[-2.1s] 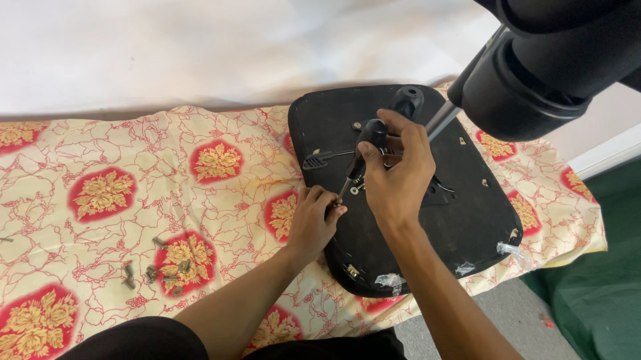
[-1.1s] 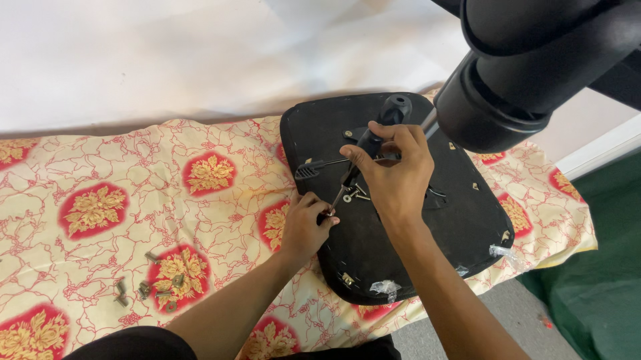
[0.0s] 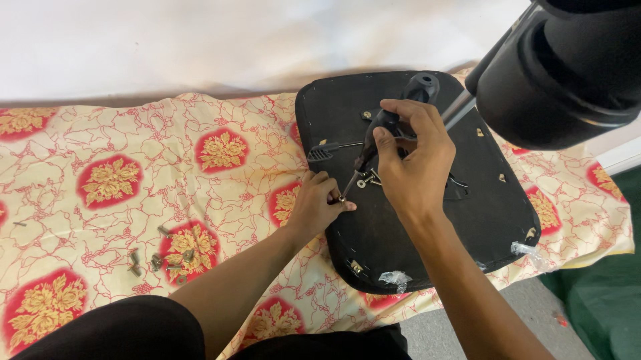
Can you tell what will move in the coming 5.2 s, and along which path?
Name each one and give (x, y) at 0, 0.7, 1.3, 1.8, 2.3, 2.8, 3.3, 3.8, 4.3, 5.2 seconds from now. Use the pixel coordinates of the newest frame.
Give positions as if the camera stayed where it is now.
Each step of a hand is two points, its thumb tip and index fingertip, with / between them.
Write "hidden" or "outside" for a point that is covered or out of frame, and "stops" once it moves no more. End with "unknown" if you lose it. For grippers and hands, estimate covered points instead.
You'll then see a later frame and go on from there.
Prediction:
left hand: (354, 209)/(335, 200) (352, 206)/(341, 196) (355, 201)/(336, 197) (351, 203)/(341, 190) (354, 203)/(343, 193) (357, 201)/(338, 199) (354, 201)/(348, 197) (359, 208)/(344, 198) (359, 200)/(352, 191) (356, 199)/(338, 195)
right hand: (377, 130)/(383, 105) (374, 132)/(387, 107) (370, 133)/(385, 105) (371, 137)/(392, 112) (362, 131)/(379, 102) (374, 134)/(380, 103) (366, 134)/(375, 105) (378, 137)/(387, 108) (381, 131)/(393, 106) (375, 130)/(391, 98)

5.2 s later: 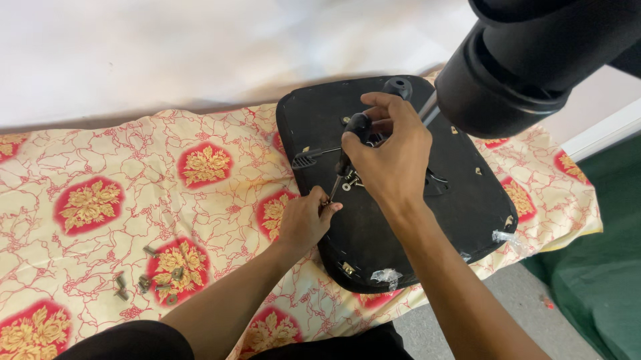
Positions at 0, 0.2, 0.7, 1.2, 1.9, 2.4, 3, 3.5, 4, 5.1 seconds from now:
right hand: (351, 134)/(363, 103) (353, 136)/(358, 113) (355, 134)/(361, 114) (351, 132)/(352, 109) (344, 135)/(356, 114) (354, 141)/(358, 114) (355, 141)/(360, 104) (343, 143)/(357, 111) (364, 135)/(368, 106) (335, 136)/(343, 108)

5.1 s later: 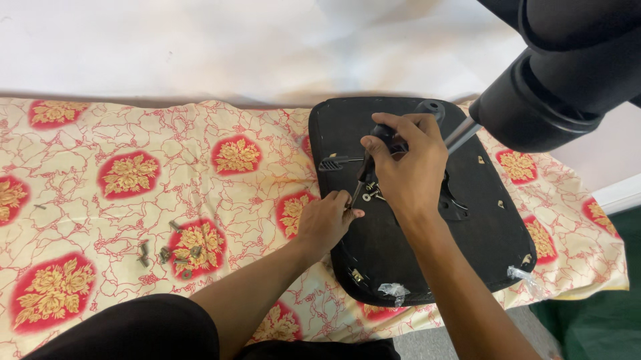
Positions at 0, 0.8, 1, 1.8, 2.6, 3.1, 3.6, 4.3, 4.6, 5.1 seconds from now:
black-handled screwdriver: (367, 168) (426, 171) (439, 182) (434, 192) (438, 238) (430, 270) (402, 284) (378, 268) (380, 267) (384, 259)
metal screw: (350, 210) hidden hidden (383, 209) stops
metal screw: hidden hidden hidden hidden hidden (367, 274) (365, 286) (354, 282) stops
left hand: (364, 212)/(345, 207) (355, 199)/(351, 197) (360, 202)/(362, 194) (369, 222)/(370, 201) (361, 272)/(359, 263) (359, 271)/(356, 257) (360, 282)/(354, 275) (360, 278)/(344, 272) stops
right hand: (363, 139)/(375, 115) (464, 164)/(485, 152) (486, 182)/(500, 176) (470, 181)/(490, 169) (453, 227)/(458, 207) (438, 262)/(445, 242) (411, 275)/(420, 249) (384, 251)/(385, 234) (374, 238)/(394, 248) (391, 231)/(400, 230)

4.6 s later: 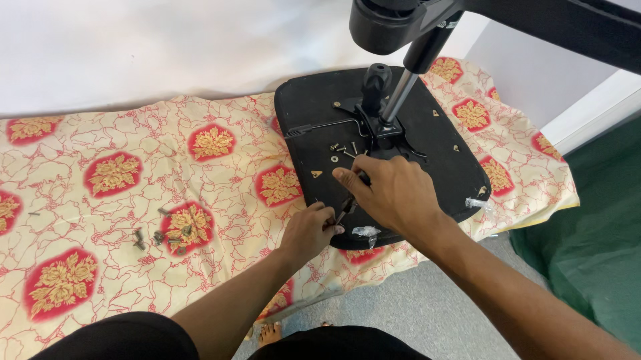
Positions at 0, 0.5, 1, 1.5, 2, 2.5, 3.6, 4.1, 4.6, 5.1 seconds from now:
right hand: (338, 174)/(360, 184) (355, 170)/(364, 171) (349, 185)/(358, 189) (342, 190)/(352, 190) (353, 207)/(356, 203) (358, 228)/(349, 195) (367, 218)/(352, 205) (341, 197)/(341, 163) (337, 194)/(347, 167) (345, 189)/(349, 167)

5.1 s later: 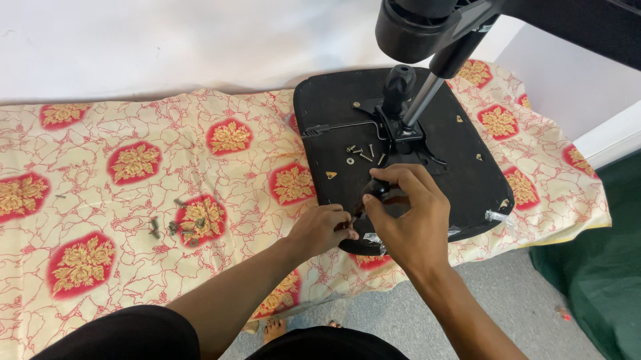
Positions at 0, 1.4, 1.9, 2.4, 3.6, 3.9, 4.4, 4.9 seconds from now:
right hand: (368, 194)/(374, 173) (377, 186)/(379, 170) (361, 187)/(372, 170) (360, 190)/(376, 168) (361, 188)/(375, 170) (368, 192)/(378, 165) (358, 195)/(377, 176) (357, 202)/(372, 180)

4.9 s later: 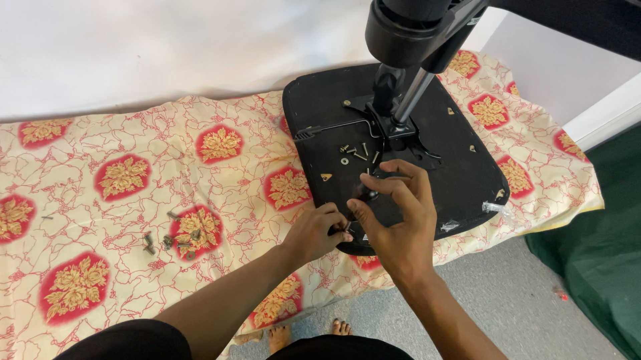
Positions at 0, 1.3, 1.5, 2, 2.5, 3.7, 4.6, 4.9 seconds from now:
black-handled screwdriver: (359, 203) (354, 198) (351, 203) (362, 198) (366, 196) (367, 210) (378, 207) (366, 209)
left hand: (351, 241)/(342, 229) (344, 241)/(337, 228) (344, 240)/(336, 226) (342, 242)/(342, 230) stops
right hand: (351, 204)/(364, 182) (360, 177)/(358, 160) (340, 185)/(358, 163) (365, 183)/(374, 158) (367, 183)/(380, 160) (376, 195)/(396, 185) (377, 207)/(396, 176) (366, 211)/(373, 184)

